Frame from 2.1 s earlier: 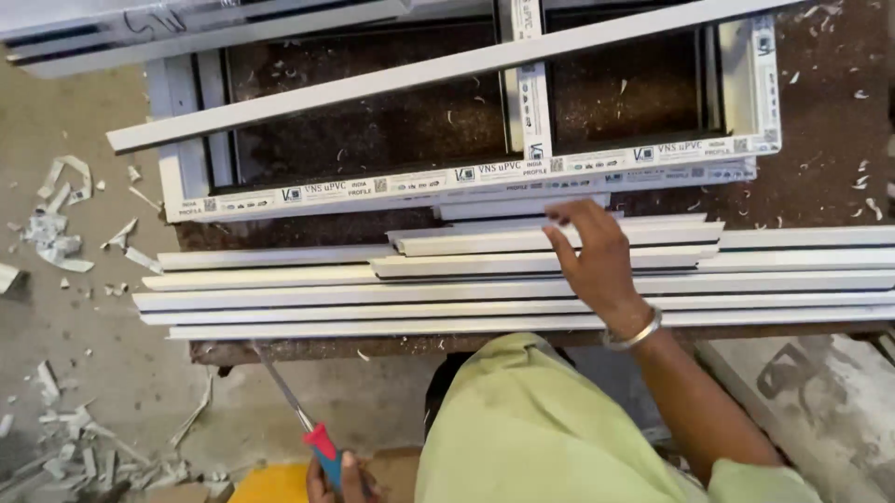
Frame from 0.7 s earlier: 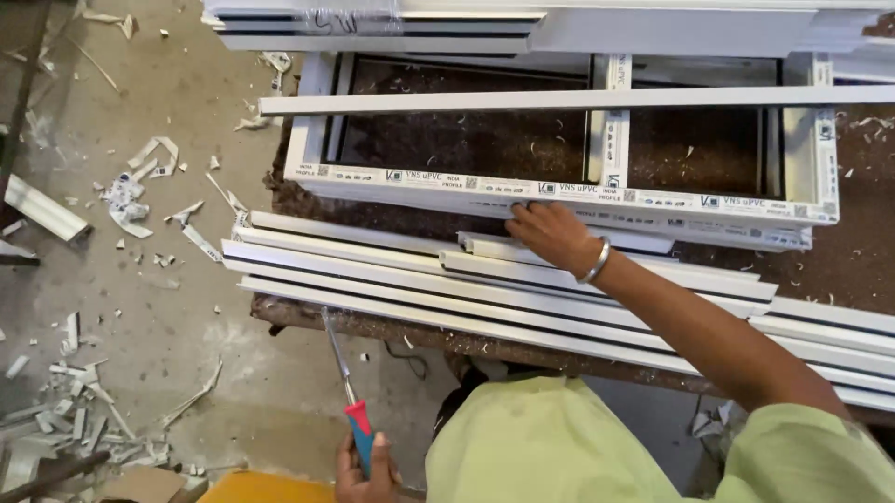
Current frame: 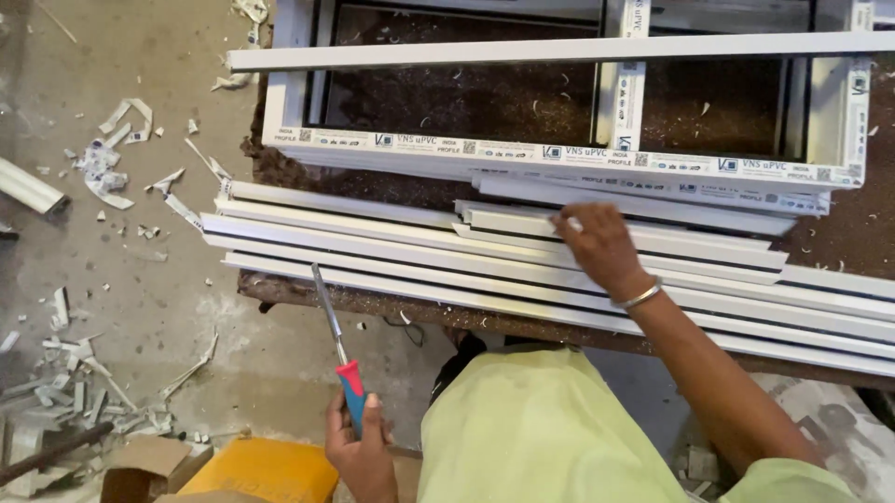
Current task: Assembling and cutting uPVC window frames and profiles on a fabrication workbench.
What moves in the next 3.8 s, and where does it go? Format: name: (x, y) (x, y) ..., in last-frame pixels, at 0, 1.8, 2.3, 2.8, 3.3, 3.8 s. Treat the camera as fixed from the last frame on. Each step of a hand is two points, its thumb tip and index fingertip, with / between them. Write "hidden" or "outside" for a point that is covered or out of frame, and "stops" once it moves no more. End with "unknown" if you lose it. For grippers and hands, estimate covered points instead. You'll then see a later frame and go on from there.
metal file with red and blue handle: (341, 356) hidden hidden hidden (305, 316) (320, 342)
long white uPVC strip with black gasket: hidden (632, 295) (681, 313) (600, 285) (587, 280) (498, 276)
right hand: (560, 232)/(554, 221) (432, 295)/(433, 270) (482, 315)/(491, 299) (569, 292)/(566, 274) (524, 283)/(536, 253) (406, 244)/(391, 228)

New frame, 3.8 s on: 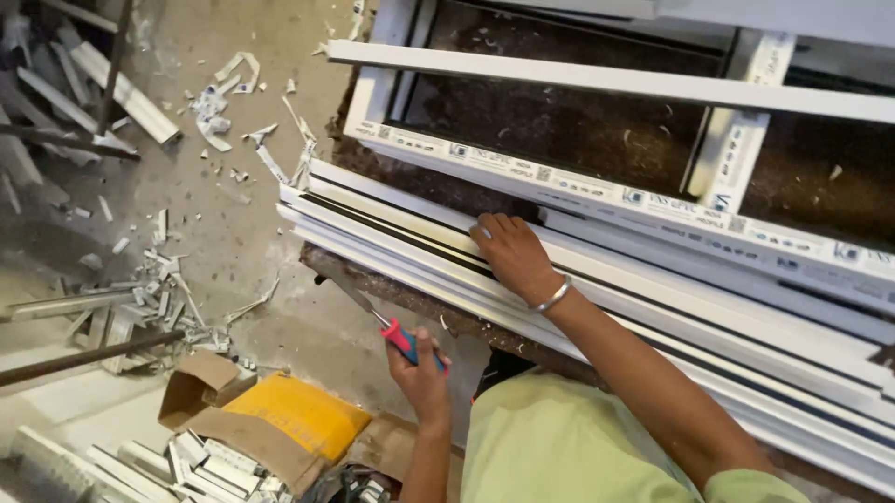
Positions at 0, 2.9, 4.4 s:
metal file with red and blue handle: (385, 324) (212, 418) (443, 392)
long white uPVC strip with black gasket: (573, 305) hidden (344, 179)
left hand: (422, 329)/(417, 333) (257, 443)/(270, 383) (436, 447)/(423, 403)

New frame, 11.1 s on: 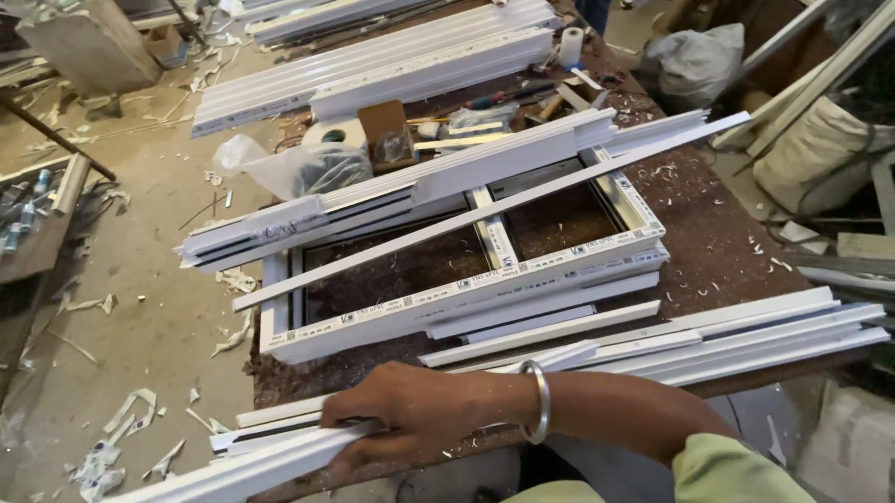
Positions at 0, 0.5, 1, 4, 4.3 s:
long white uPVC strip with black gasket: (322, 444) (246, 342) (275, 342) (300, 427) (280, 436)
right hand: (345, 475)/(344, 447) (239, 377)/(229, 345) (270, 370)/(267, 342) (278, 444)/(279, 429) (267, 446)/(282, 430)

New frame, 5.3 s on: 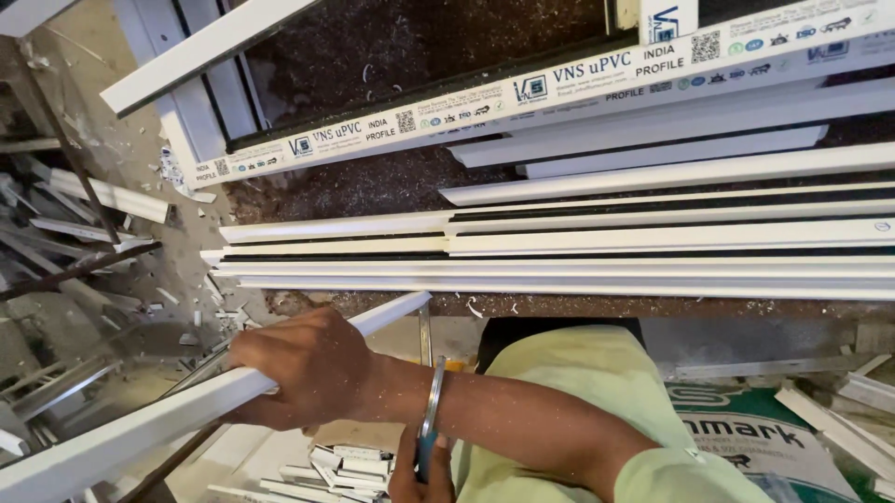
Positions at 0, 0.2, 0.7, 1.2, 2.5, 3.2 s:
metal file with red and blue handle: (427, 363) (424, 361) (421, 363) (402, 414) (441, 184) (376, 323)
long white uPVC strip with black gasket: (245, 383) (255, 372) (279, 373) (121, 241) outside outside
left hand: (440, 439)/(419, 417) (429, 439)/(404, 419) (418, 437)/(399, 412) (420, 467)/(393, 438) (503, 242)/(510, 232) (415, 386)/(429, 346)
right hand: (225, 411)/(250, 370) (227, 406)/(252, 366) (259, 439)/(259, 406) (95, 254)/(155, 268) outside (449, 98)/(446, 32)

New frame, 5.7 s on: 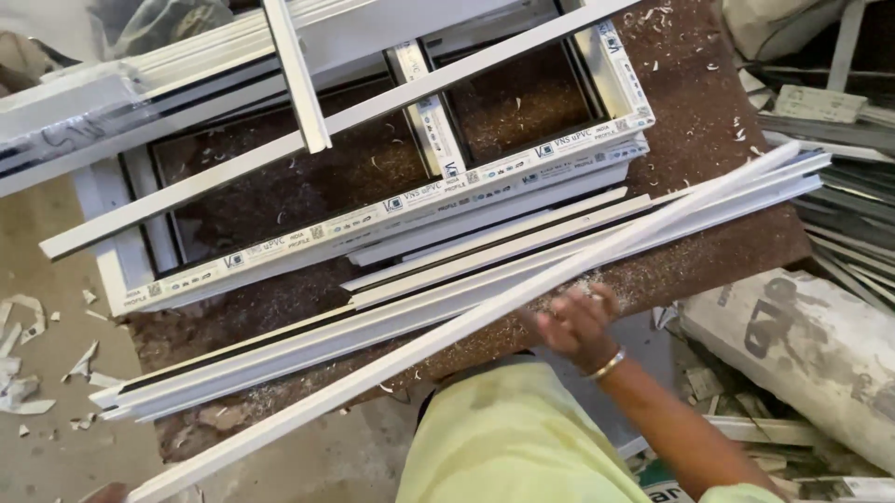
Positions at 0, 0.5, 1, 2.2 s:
long white uPVC strip with black gasket: (468, 321) (392, 316) (274, 313) (196, 334)
right hand: (505, 307)/(523, 300) (459, 317)/(462, 291) (215, 247)/(211, 283) (196, 392)/(211, 387)

